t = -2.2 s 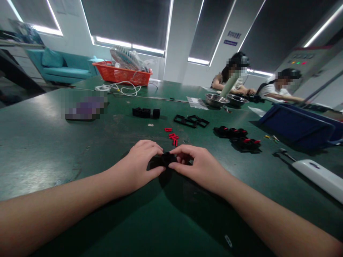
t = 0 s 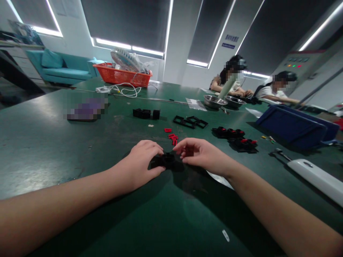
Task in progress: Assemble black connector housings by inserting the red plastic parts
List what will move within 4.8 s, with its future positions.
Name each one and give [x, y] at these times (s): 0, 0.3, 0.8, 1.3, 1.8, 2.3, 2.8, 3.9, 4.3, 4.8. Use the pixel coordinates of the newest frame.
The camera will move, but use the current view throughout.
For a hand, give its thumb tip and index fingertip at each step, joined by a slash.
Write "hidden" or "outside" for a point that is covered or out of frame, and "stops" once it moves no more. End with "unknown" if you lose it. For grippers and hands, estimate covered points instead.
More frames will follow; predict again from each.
black rectangular plastic frame: [197, 122] [197, 122] [197, 122] [197, 122] [197, 122] [204, 123] [203, 133] [191, 139] [186, 138] [179, 141]
right hand: [183, 162]/[175, 151] [180, 161]/[177, 151] [182, 149]/[177, 141] [196, 134]/[199, 126] [192, 135]/[197, 125] [193, 134]/[198, 126] [197, 136]/[197, 133] [189, 143]/[188, 134] [187, 144]/[183, 131] [183, 149]/[176, 135]

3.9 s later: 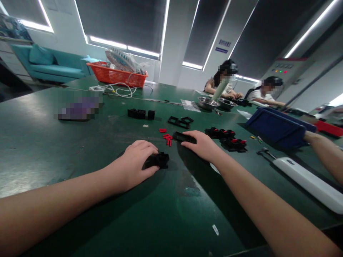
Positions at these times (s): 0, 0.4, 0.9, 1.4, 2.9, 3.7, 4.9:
black rectangular plastic frame: [184, 138] [179, 137] [171, 139] [163, 148] [161, 154] stops
right hand: [183, 142]/[182, 134] [180, 144]/[177, 131] [176, 148]/[170, 134] [171, 159]/[161, 144] [168, 165]/[158, 149] stops

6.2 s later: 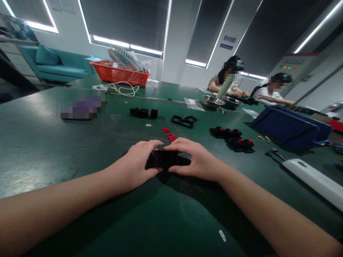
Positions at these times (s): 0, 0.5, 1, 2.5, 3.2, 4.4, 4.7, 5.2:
left hand: [157, 167]/[162, 147] [158, 168]/[163, 149] [159, 168]/[162, 150] [163, 169]/[160, 157] stops

